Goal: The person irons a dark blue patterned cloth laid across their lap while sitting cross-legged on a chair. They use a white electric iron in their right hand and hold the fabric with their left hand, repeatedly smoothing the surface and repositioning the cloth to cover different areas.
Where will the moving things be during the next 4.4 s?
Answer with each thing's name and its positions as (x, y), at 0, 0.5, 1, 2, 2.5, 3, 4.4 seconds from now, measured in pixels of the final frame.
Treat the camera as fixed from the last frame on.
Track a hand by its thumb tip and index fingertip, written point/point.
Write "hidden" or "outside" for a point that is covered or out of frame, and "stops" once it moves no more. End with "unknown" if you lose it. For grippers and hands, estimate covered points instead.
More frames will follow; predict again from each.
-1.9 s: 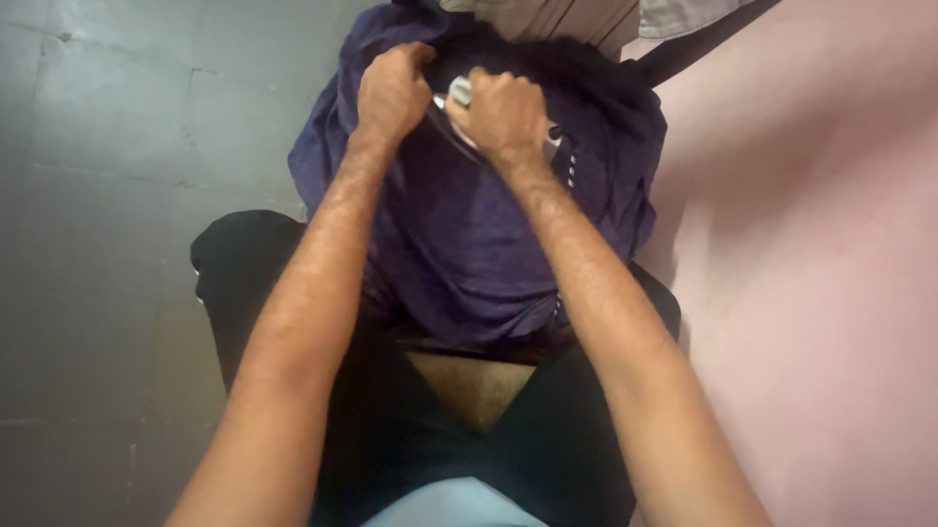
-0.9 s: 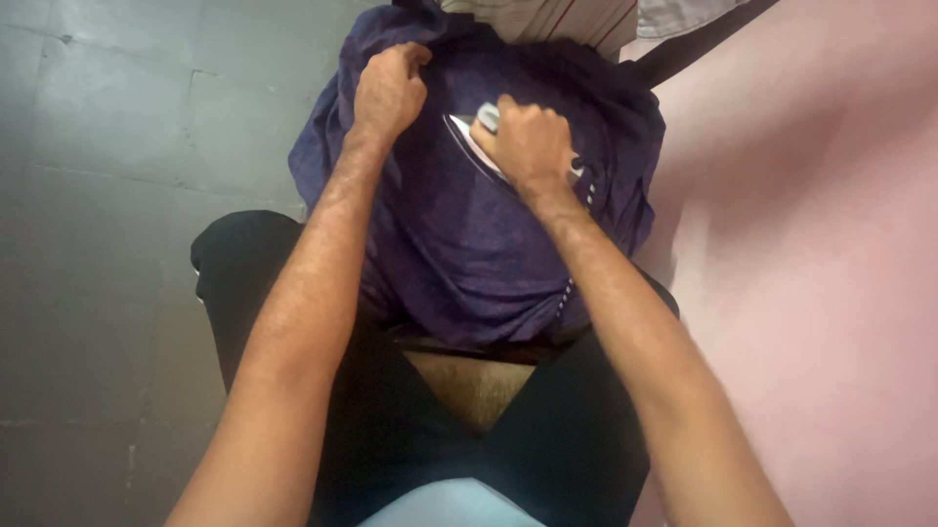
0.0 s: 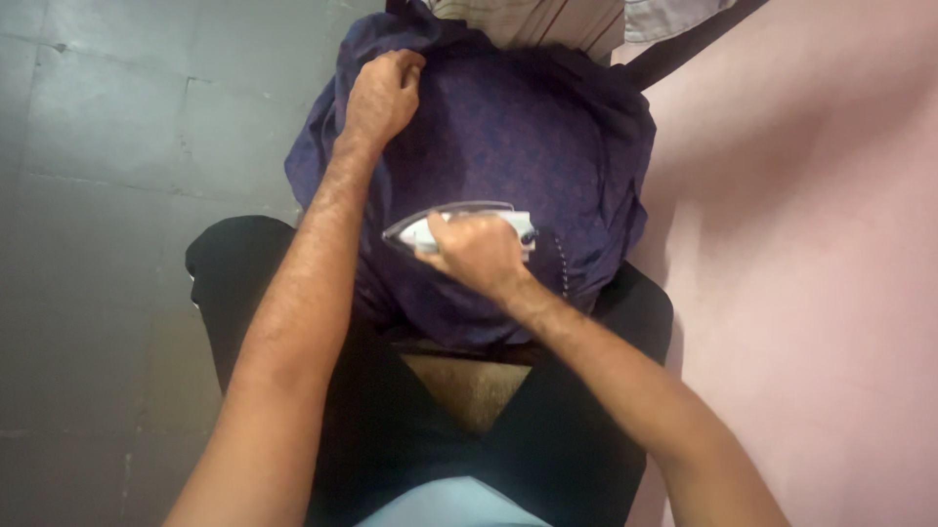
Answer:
white electric iron: (460, 234) (509, 247) (500, 209) (533, 219) (512, 194) (516, 258) (518, 248)
right hand: (412, 253)/(434, 226) (467, 246)/(497, 232) (458, 183)/(488, 188) (494, 196)/(526, 191) (466, 179)/(498, 177) (473, 271)/(504, 269) (475, 262)/(507, 255)

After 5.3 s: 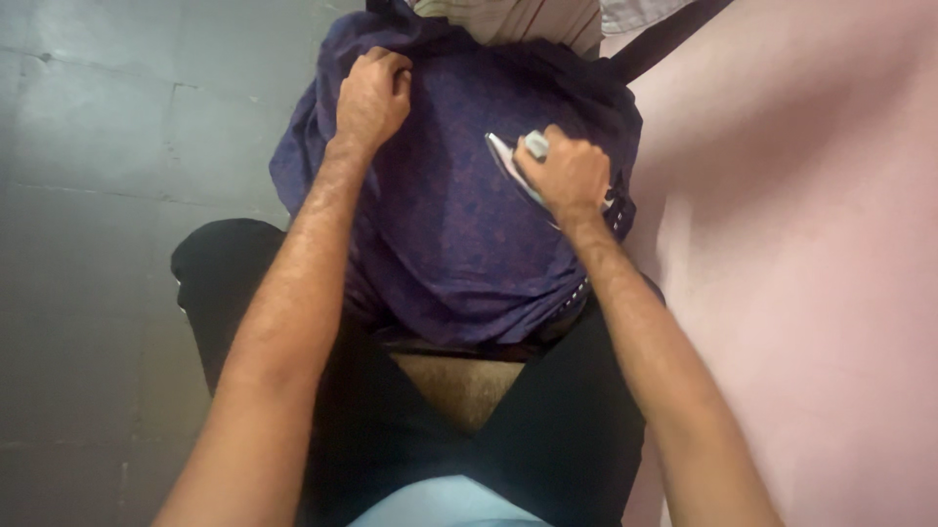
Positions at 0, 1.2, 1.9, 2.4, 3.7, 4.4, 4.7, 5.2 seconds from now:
white electric iron: (545, 176) (545, 137) (474, 147) (462, 174) (437, 212) (469, 201) (464, 160) (447, 221)
right hand: (519, 138)/(545, 142) (522, 89)/(548, 95) (431, 123)/(458, 117) (414, 167)/(446, 154) (390, 219)/(417, 204) (426, 177)/(460, 174) (427, 125)/(459, 129) (395, 217)/(429, 208)

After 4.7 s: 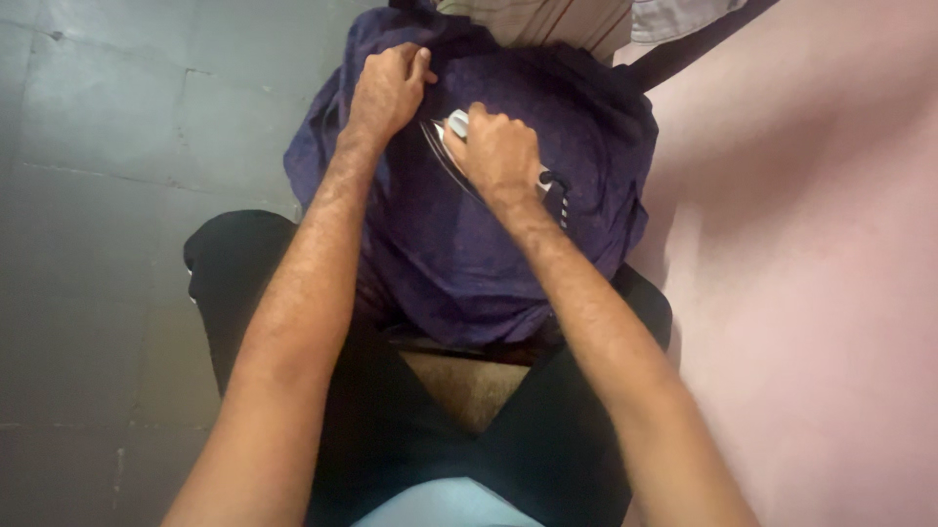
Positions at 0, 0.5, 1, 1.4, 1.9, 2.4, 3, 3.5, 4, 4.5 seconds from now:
white electric iron: (481, 158) (461, 218) (500, 266) (484, 226) (477, 261) (524, 248) (481, 229) (522, 265) (522, 219) (499, 281)
right hand: (446, 121)/(477, 126) (409, 213)/(444, 204) (452, 268)/(487, 267) (441, 209)/(475, 210) (427, 270)/(462, 268) (485, 228)/(515, 230) (436, 225)/(472, 221) (482, 264)/(516, 266) (487, 191)/(520, 201) (452, 292)/(487, 292)

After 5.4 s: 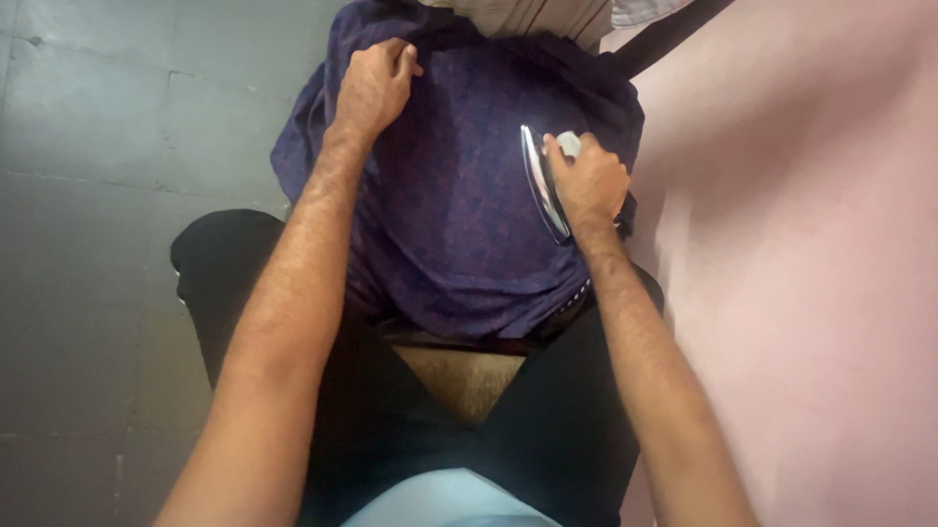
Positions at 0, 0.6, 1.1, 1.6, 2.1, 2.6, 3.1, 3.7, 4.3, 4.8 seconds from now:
white electric iron: (567, 184) (581, 198) (603, 182) (576, 197) (575, 154) (572, 152) (516, 174) (503, 122) (441, 193) (484, 143)
right hand: (547, 139)/(576, 156) (575, 157)/(592, 169) (607, 133)/(622, 156) (564, 156)/(587, 170) (560, 107)/(582, 116) (560, 103)/(585, 117) (491, 144)/(517, 145) (477, 73)/(507, 81) (402, 183)/(431, 173) (458, 96)/(492, 100)

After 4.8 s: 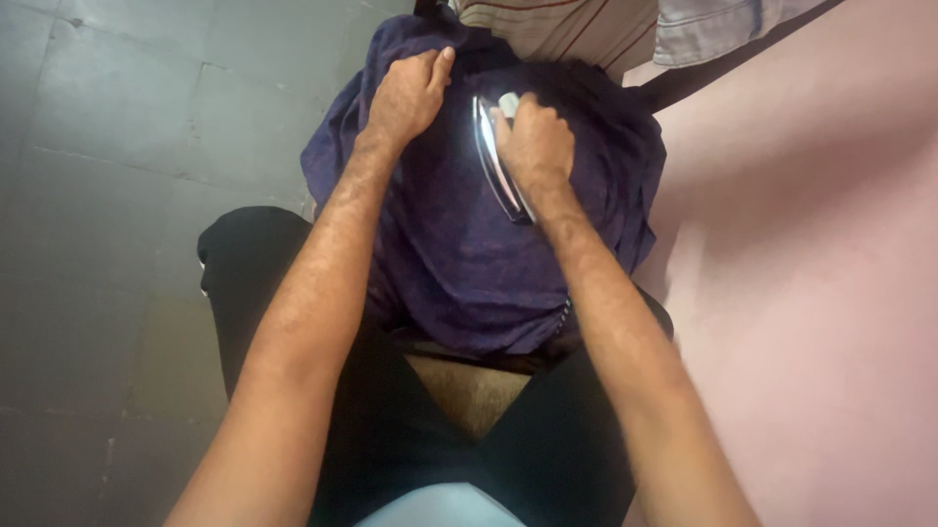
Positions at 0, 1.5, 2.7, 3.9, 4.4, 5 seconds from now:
white electric iron: (511, 157) (506, 158) (473, 248) (471, 279) (518, 232) (487, 270)
right hand: (491, 110)/(523, 115) (486, 110)/(519, 117) (442, 230)/(466, 222) (432, 273)/(456, 264) (492, 198)/(515, 199) (449, 262)/(470, 255)

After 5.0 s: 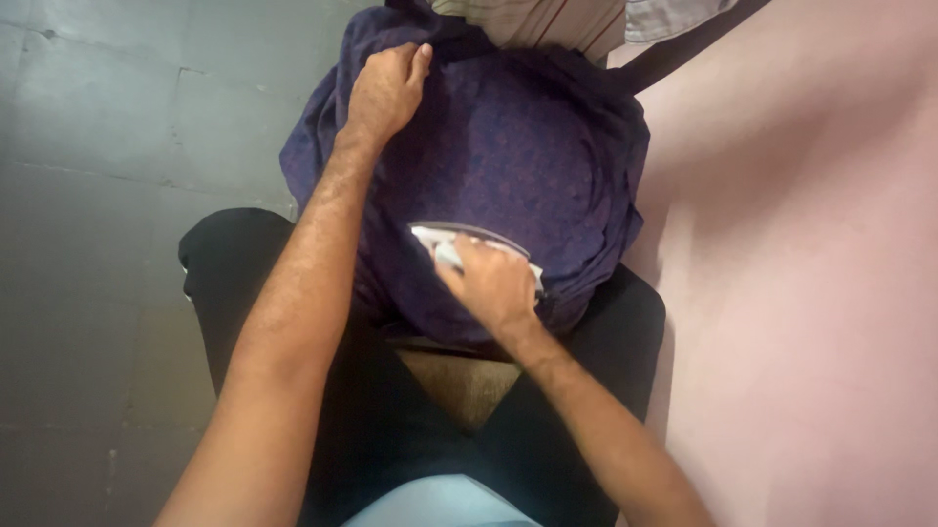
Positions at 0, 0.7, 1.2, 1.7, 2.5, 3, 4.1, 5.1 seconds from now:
white electric iron: (476, 262) (516, 224) (479, 259) (522, 253) (569, 214) (587, 208) (577, 178) (530, 187)
right hand: (437, 256)/(458, 248) (489, 189)/(519, 195) (435, 258)/(459, 247) (496, 232)/(522, 236) (559, 171)/(574, 183) (585, 166)/(596, 178) (567, 135)/(588, 142) (501, 166)/(517, 156)

